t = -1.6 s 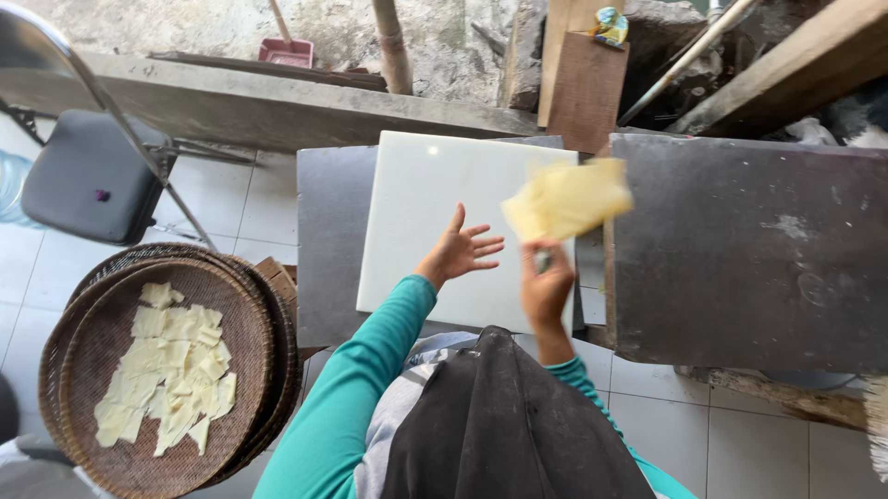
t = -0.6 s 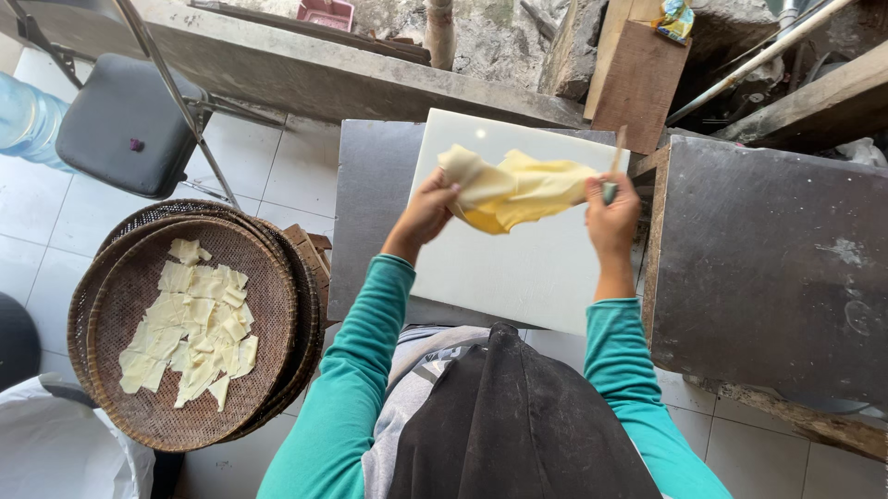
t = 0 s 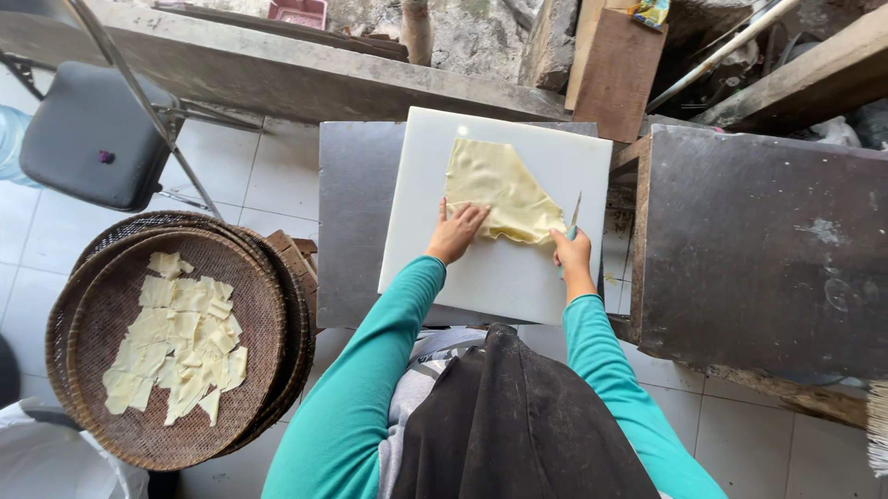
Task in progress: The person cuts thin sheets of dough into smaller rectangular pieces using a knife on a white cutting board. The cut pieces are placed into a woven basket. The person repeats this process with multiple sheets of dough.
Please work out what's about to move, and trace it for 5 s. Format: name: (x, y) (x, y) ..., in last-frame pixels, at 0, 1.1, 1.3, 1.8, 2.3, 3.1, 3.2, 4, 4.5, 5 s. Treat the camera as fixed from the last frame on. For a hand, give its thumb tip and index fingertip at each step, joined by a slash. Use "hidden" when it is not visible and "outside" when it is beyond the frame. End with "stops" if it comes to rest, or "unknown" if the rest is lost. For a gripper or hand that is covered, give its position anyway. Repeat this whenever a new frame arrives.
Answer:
knife with teal handle: (573, 226) (606, 232) (566, 266) (446, 178) hidden hidden hidden (474, 164) (483, 260) (508, 247)
squarish dough sheet: (499, 191) (515, 189) (495, 220) stops
left hand: (462, 231)/(485, 210) (445, 203)/(453, 205) (423, 258)/(427, 240) (427, 208)/(449, 162) (434, 216)/(456, 163) (430, 239)/(452, 179) (425, 244)/(451, 187) (456, 194)/(460, 167) (474, 191)/(478, 161) (506, 211)/(511, 182)
right hand: (552, 232)/(558, 234) (576, 242)/(592, 235) (551, 266)/(568, 257) (470, 191)/(443, 177) (558, 235)/(532, 216) (498, 242)/(468, 226) (464, 236)/(437, 221) (472, 175)/(480, 159) (477, 283)/(489, 261) (503, 270)/(513, 247)

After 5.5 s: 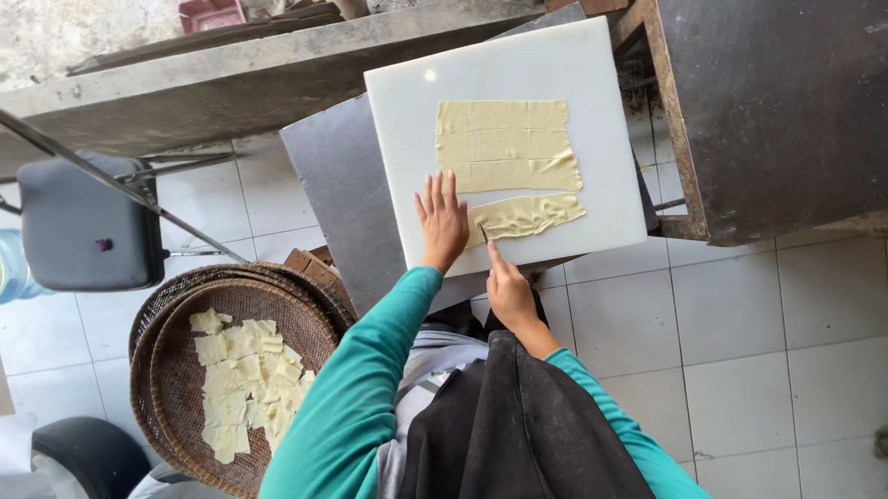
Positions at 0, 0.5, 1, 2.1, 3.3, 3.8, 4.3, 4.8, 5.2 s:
knife with teal handle: (486, 238) (758, 153) (763, 155) (518, 266) (747, 180) stops
white cutting board: (505, 146) (513, 180) (512, 169) (512, 169) (496, 198) (328, 363) (366, 349) (465, 233) (439, 211)
squarish dough sheet: (508, 166) (508, 166) (508, 166) (508, 166) (493, 213) (324, 384) (272, 451) (272, 451) hidden
left hand: (462, 206)/(449, 175) (419, 247)/(394, 243) (483, 250)/(471, 220) (497, 262)/(497, 228) (396, 279)/(400, 285) outside/(353, 488) (373, 495)/(381, 479) (379, 325)/(380, 321) (380, 320)/(351, 324)
right hand: (494, 275)/(495, 242) (757, 175)/(772, 148) (713, 191)/(760, 166) (517, 293)/(521, 262) (614, 195)/(623, 193) (357, 254)/(363, 252) (401, 239)/(406, 238) (597, 232)/(600, 230) (691, 345)/(708, 334)

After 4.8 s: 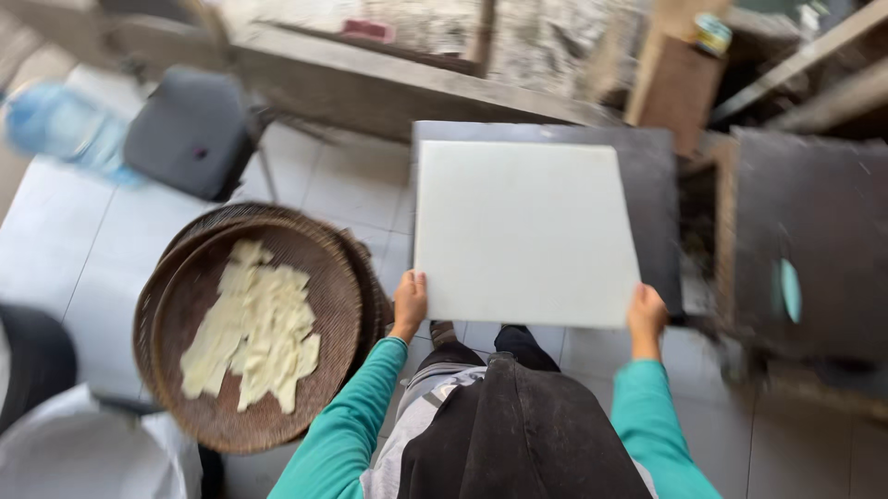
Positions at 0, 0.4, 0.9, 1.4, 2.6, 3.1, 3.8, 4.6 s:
white cutting board: (524, 230) (489, 207) (525, 159) stops
long dough sheet with rounded end: hidden outside outside outside outside outside outside (648, 230)
left hand: (420, 271)/(420, 270) (422, 269)/(398, 259) (768, 265)/(788, 253) outside outside outside outside (491, 232)/(492, 208)
right hand: (638, 273)/(639, 276) (682, 416)/(701, 413) (882, 427)/outside outside outside outside outside (749, 171)/(714, 141)

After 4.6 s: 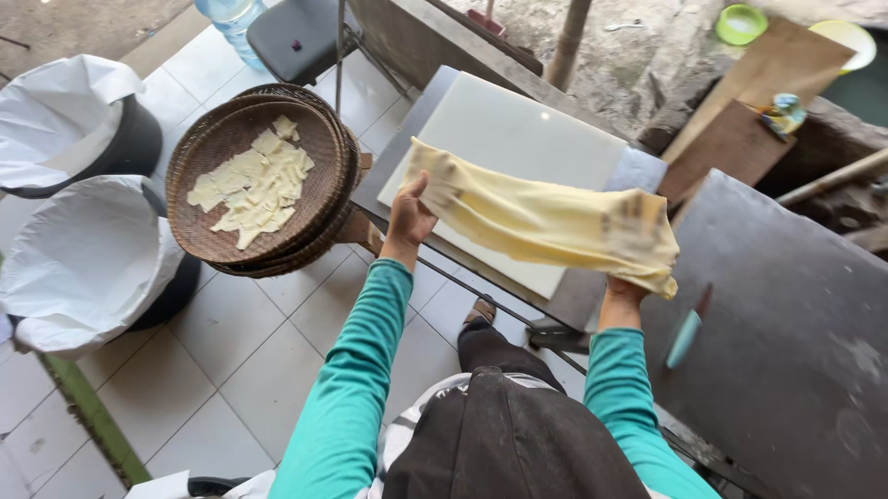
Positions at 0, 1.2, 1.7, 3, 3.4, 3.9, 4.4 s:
knife with teal handle: (690, 327) (690, 327) (728, 304) (606, 250) (819, 279) (596, 213) (555, 195)
long dough sheet with rounded end: (541, 219) (534, 136) (528, 92) (528, 92) (528, 92) (531, 111) (495, 88)
short piece of dough sheet: hidden hidden hidden (587, 235) (705, 271) (760, 328) (760, 328)
left hand: (423, 169)/(439, 157) (440, 152)/(440, 144) (442, 154)/(435, 125) (600, 158)/(599, 153) (738, 150)/(739, 149) (506, 140)/(505, 112) (452, 162)/(446, 138)
right hand: (682, 233)/(661, 192) (608, 233)/(605, 231) (717, 311)/(734, 319) (592, 238)/(608, 255) (779, 265)/(788, 275) (584, 209)/(587, 217) (546, 200)/(560, 205)

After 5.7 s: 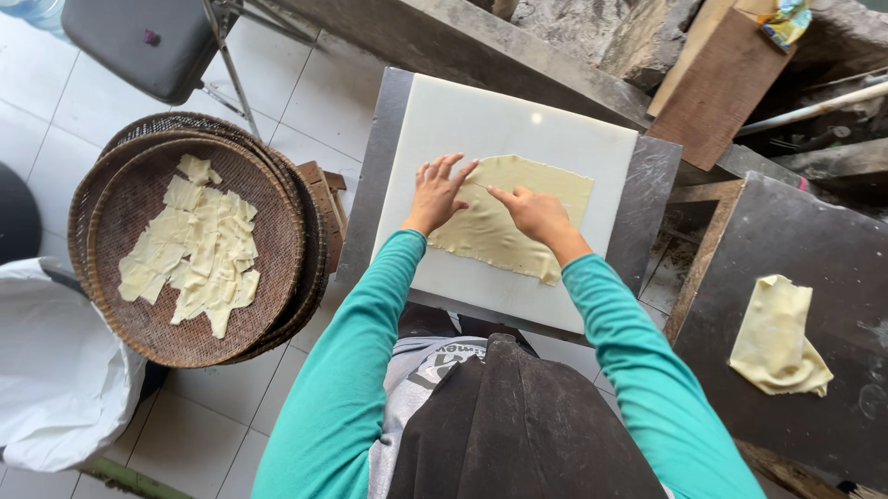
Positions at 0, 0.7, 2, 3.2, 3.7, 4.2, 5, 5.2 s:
knife with teal handle: hidden (600, 228) (532, 170) (552, 268) (549, 287) (624, 283) (587, 235) (568, 210)
white cutting board: (506, 202) (506, 202) (506, 202) (506, 202) (506, 202) (510, 207) (455, 220) (446, 205)
long dough sheet with rounded end: (511, 218) (511, 218) (511, 218) (511, 218) (511, 218) (521, 222) (461, 230) (456, 217)
left hand: (464, 208)/(473, 164) (453, 215)/(468, 162) (501, 202)/(512, 173) (547, 212)/(554, 178) (555, 220)/(563, 188) (413, 227)/(389, 212) (353, 298)/(358, 304) (368, 302)/(353, 296)
right hand: (518, 206)/(492, 190) (631, 248)/(608, 230) (520, 204)/(535, 182) (540, 292)/(555, 270) (534, 316)/(552, 290) (607, 290)/(616, 288) (564, 235)/(568, 231) (556, 218)/(570, 216)

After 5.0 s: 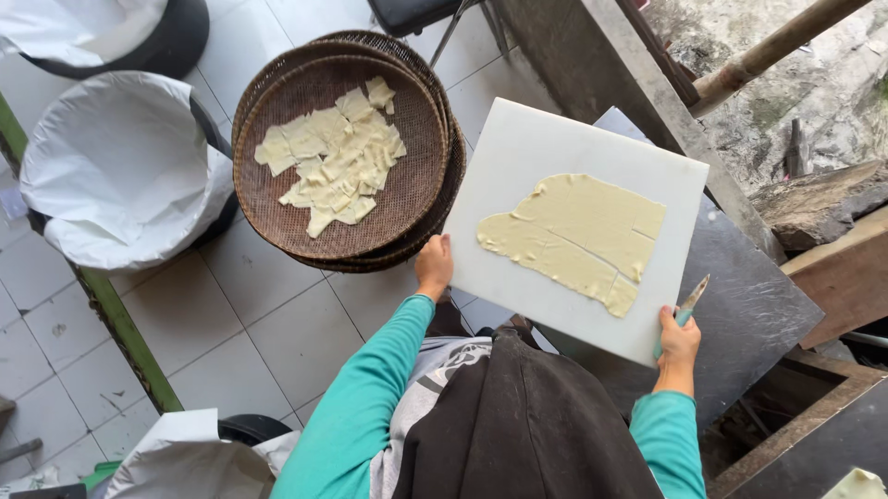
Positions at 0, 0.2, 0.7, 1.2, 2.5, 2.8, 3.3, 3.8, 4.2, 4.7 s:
knife with teal handle: (685, 310) (679, 280) (529, 216) (514, 276) (548, 167) (691, 294) (751, 425) outside outside outside
white cutting board: (573, 229) (573, 212) (580, 193) (580, 193) (415, 220) (513, 254) (688, 284) (702, 302) stops
long dough sheet with rounded end: (579, 238) (579, 226) (358, 184) stops
short piece of dough sheet: (860, 487) (860, 487) (860, 487) (860, 487) (860, 487) (860, 487) (860, 487) outside outside outside
left hand: (447, 237)/(443, 246) (460, 247)/(449, 235) (514, 226)/(522, 195) (511, 222)/(512, 190) (314, 308)/(324, 310) (370, 297)/(384, 296) (532, 247)/(530, 240) (631, 310)/(639, 276) (850, 386)/(863, 314) (828, 391)/(835, 355)
right hand: (664, 298)/(667, 297) (664, 281)/(676, 287) (523, 242)/(536, 219) (520, 300)/(533, 276) (526, 164)/(539, 176) (670, 302)/(664, 304) (744, 433)/(755, 441) outside outside outside

